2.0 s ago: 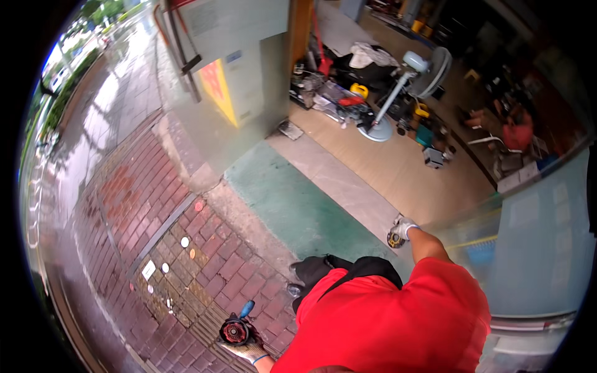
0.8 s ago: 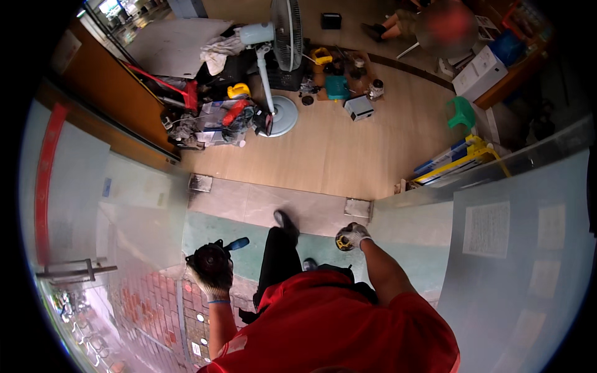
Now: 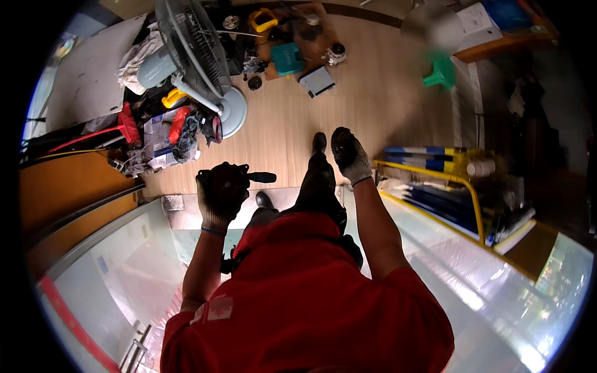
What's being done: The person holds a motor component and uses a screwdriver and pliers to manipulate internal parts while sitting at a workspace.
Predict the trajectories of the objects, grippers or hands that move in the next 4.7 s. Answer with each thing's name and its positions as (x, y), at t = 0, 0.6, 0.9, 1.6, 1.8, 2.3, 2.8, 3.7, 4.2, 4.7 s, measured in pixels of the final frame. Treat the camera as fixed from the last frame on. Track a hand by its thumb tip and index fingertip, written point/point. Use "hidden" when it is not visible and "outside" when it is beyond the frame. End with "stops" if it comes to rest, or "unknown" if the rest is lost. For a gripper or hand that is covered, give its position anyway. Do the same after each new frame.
black motor housing with copper rotor: (225, 185) (301, 97) (307, 101) (286, 109) (289, 84) (355, 51) (399, 8) outside outside outside
blue-handled screwdriver: (260, 177) hidden hidden hidden (309, 73) (373, 50) (416, 12) outside outside outside
round black and yellow motor end cap: (342, 145) (350, 93) (339, 94) (288, 84) (275, 82) (246, 79) stops
left hand: (204, 173)/(231, 165) (274, 89)/(302, 82) (283, 97)/(303, 87) (263, 110)/(284, 104) (293, 78)/(294, 80) (340, 44)/(356, 47) outside outside outside outside
right hand: (354, 139)/(344, 132) (354, 78)/(349, 79) (336, 80)/(338, 82) (274, 56)/(281, 57) (293, 66)/(294, 71) (417, 95)/(419, 97) (453, 81)/(458, 85) (431, 12)/(432, 13) outside outside

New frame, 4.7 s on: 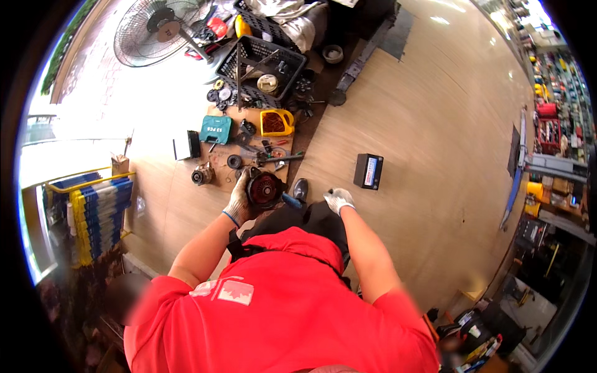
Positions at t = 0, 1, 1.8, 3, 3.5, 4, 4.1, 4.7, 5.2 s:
black motor housing with copper rotor: (264, 189) (305, 173) (292, 181) (271, 209) (285, 207) (285, 184) (285, 187) (289, 190) (290, 193)
blue-handled screwdriver: (291, 200) (315, 153) (294, 151) (295, 136) (293, 139) (300, 130) stops
left hand: (244, 169)/(271, 173) (290, 185)/(299, 166) (276, 194)/(286, 178) (270, 225)/(262, 205) (279, 218)/(274, 205) (287, 188)/(273, 201) (284, 199)/(277, 203) (288, 193)/(283, 192) (289, 196)/(282, 199)
right hand: (326, 193)/(330, 194) (399, 198)/(401, 198) (295, 155)/(292, 152) (301, 134)/(300, 133) (293, 135)/(292, 132) (271, 170)/(272, 184) (273, 175)/(275, 187) (273, 176)/(274, 181) (284, 159)/(283, 153)

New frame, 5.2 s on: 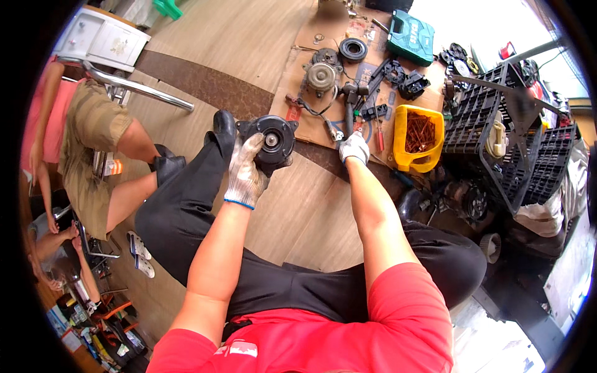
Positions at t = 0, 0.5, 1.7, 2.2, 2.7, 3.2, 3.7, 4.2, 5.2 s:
black motor housing with copper rotor: (271, 141) (249, 130) (298, 151) (309, 153) (310, 151) (308, 151) (305, 155) (313, 147) (324, 146)
dark ball-peen hammer: (350, 114) (374, 112) (333, 161) (335, 165) (334, 161) (336, 163) (326, 167) (359, 149) (346, 153)
left hand: (261, 136)/(258, 120) (222, 127)/(242, 113) (290, 138)/(300, 124) (295, 138)/(307, 123) (298, 137)/(312, 127) (292, 138)/(308, 124) (284, 142)/(310, 128) (304, 141)/(310, 126) (314, 134)/(318, 124)
right hand: (345, 139)/(355, 138) (357, 140)/(357, 138) (334, 180)/(352, 152) (332, 181)/(351, 141) (341, 178)/(355, 137) (338, 179)/(355, 138) (331, 183)/(342, 140) (352, 174)/(371, 135) (346, 166)/(356, 133)

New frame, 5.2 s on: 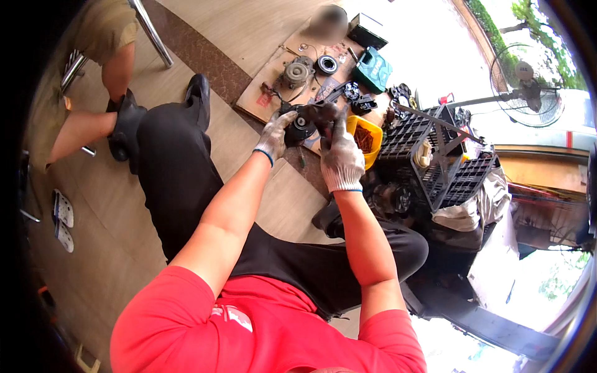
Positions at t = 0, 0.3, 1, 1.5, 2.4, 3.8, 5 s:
black motor housing with copper rotor: (297, 126) (294, 129) (293, 130) (273, 116) (262, 121) (293, 140) (292, 144)
dark ball-peen hammer: (326, 129) (317, 129) (327, 130) (322, 194) (306, 118) (311, 114) (311, 114)
left hand: (294, 113)/(296, 108) (294, 113)/(296, 108) (291, 116)/(298, 115) (262, 105)/(273, 104) (252, 110)/(256, 110) (301, 131)/(297, 125) (290, 134)/(291, 129)
right hand: (326, 137)/(340, 115) (324, 141)/(334, 116) (320, 144)/(339, 120) (314, 174)/(317, 179) (304, 103)/(310, 96) (300, 135)/(304, 129) (314, 135)/(306, 134)

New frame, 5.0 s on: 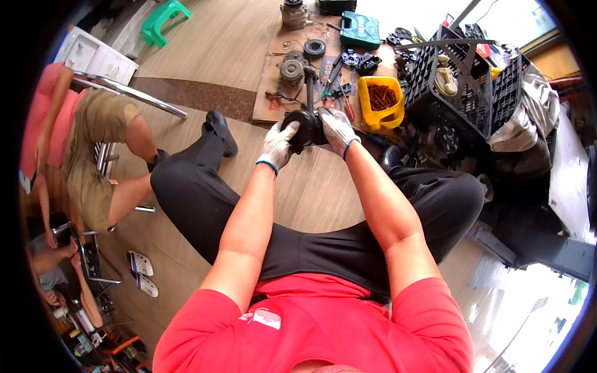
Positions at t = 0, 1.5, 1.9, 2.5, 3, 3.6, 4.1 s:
black motor housing with copper rotor: (302, 130) (267, 132) (292, 151) (309, 144) (304, 152) (297, 148) (293, 152)
left hand: (294, 121)/(297, 117) (247, 121)/(267, 102) (265, 154)/(283, 124) (298, 153)/(294, 111) (295, 157)/(297, 115) (298, 174)/(292, 106) (290, 184)/(272, 108)
right hand: (316, 112)/(311, 115) (284, 129)/(305, 116) (303, 155)/(302, 161) (314, 143)/(313, 151) (308, 141)/(305, 159) (307, 152)/(290, 133) (295, 132)/(293, 147)

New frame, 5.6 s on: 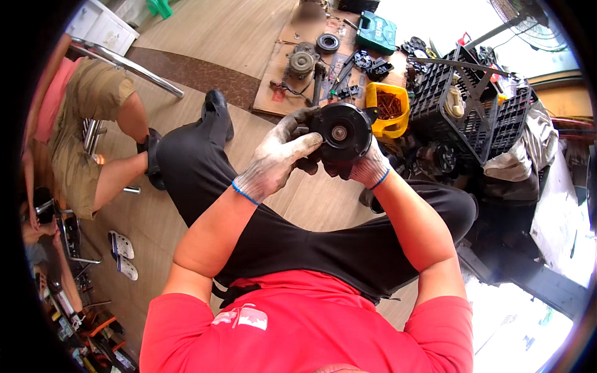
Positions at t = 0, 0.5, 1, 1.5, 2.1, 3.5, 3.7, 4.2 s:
black motor housing with copper rotor: (340, 134) (311, 163) (300, 175) (300, 161) (305, 154) (304, 163) (300, 163) (295, 133)
left hand: (318, 135)/(320, 115) (306, 172)/(305, 139) (296, 184)/(291, 153) (302, 167)/(290, 145) (308, 158)/(292, 149) (308, 175)/(293, 157) (302, 175)/(286, 162) (291, 149)/(282, 122)
right hand: (347, 113)/(321, 122) (313, 148)/(307, 156) (321, 145)/(304, 171) (316, 146)/(306, 151) (308, 167)/(312, 147) (302, 171)/(312, 152) (299, 168)/(312, 153) (296, 145)/(305, 134)

